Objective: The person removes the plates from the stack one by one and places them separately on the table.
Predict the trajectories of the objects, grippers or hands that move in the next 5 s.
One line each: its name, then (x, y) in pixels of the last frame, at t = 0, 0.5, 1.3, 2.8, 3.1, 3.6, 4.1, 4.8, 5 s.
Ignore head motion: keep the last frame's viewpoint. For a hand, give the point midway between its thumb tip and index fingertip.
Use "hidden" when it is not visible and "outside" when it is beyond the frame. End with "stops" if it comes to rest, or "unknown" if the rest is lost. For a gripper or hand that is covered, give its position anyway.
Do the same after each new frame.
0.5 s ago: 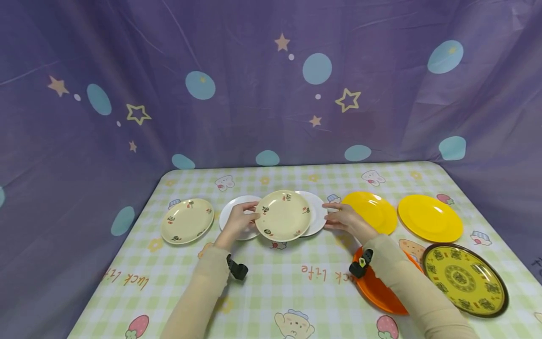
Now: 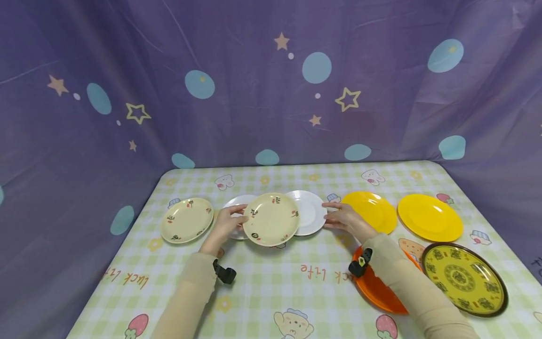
cream floral plate: (271, 219) (254, 226) (226, 241) (181, 271) (174, 277) (163, 282) stops
left hand: (241, 212) (225, 217) (197, 230) (153, 255) (149, 261) (140, 268) (136, 272) (132, 265) (130, 256)

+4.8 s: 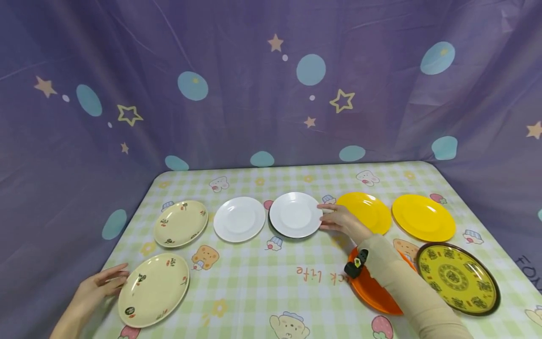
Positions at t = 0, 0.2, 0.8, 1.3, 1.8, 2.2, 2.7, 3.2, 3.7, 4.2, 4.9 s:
left hand: (124, 270) (122, 261) (152, 237) (191, 226) (221, 221) (239, 214) (255, 206) (265, 200) (269, 203) stops

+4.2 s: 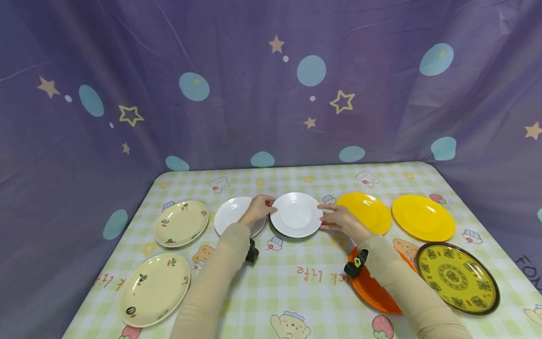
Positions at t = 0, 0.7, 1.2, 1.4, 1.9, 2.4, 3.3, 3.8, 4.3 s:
plain white plate: (296, 215) (296, 214) (296, 214) (296, 215) (296, 215) (291, 216) (278, 219) (270, 232) (261, 246)

